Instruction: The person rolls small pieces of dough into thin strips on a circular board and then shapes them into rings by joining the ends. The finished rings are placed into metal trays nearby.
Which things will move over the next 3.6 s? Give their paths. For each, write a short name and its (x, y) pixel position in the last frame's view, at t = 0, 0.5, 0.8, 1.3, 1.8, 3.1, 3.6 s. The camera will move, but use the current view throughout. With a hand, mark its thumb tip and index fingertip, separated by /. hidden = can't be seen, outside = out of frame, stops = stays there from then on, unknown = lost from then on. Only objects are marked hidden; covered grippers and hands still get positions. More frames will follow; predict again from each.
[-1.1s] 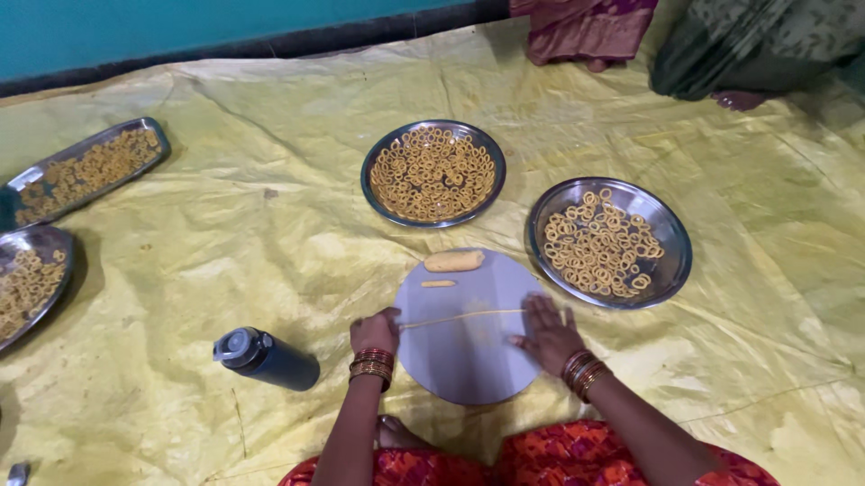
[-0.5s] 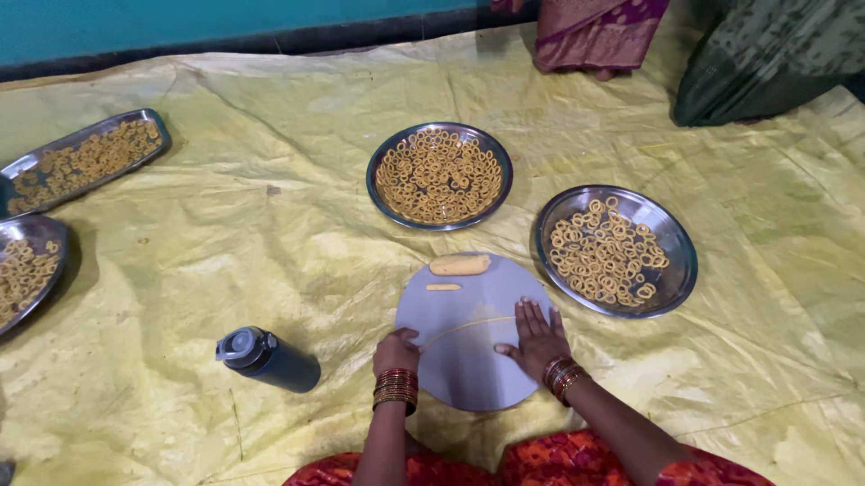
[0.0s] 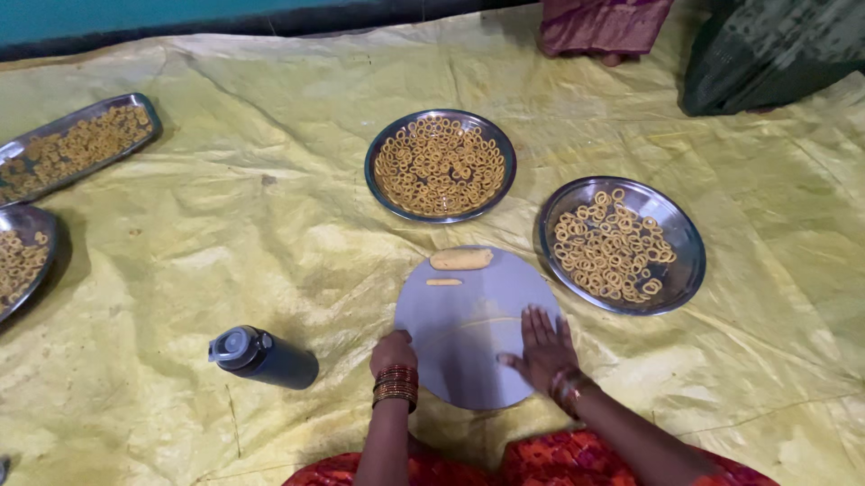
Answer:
long thin dough strip: (480, 321) (481, 325) (484, 326) (487, 325) (492, 328) (519, 347) (524, 342)
left hand: (401, 344)/(407, 336) (400, 343)/(405, 342) (399, 343)/(404, 341) (403, 355)/(409, 340) (442, 354)/(442, 335) (454, 352)/(456, 330) (458, 353)/(461, 335)
right hand: (499, 354)/(527, 309) (504, 360)/(529, 319) (505, 364)/(534, 321) (514, 350)/(540, 310) (512, 356)/(526, 317) (471, 364)/(467, 355) (470, 359)/(468, 355)

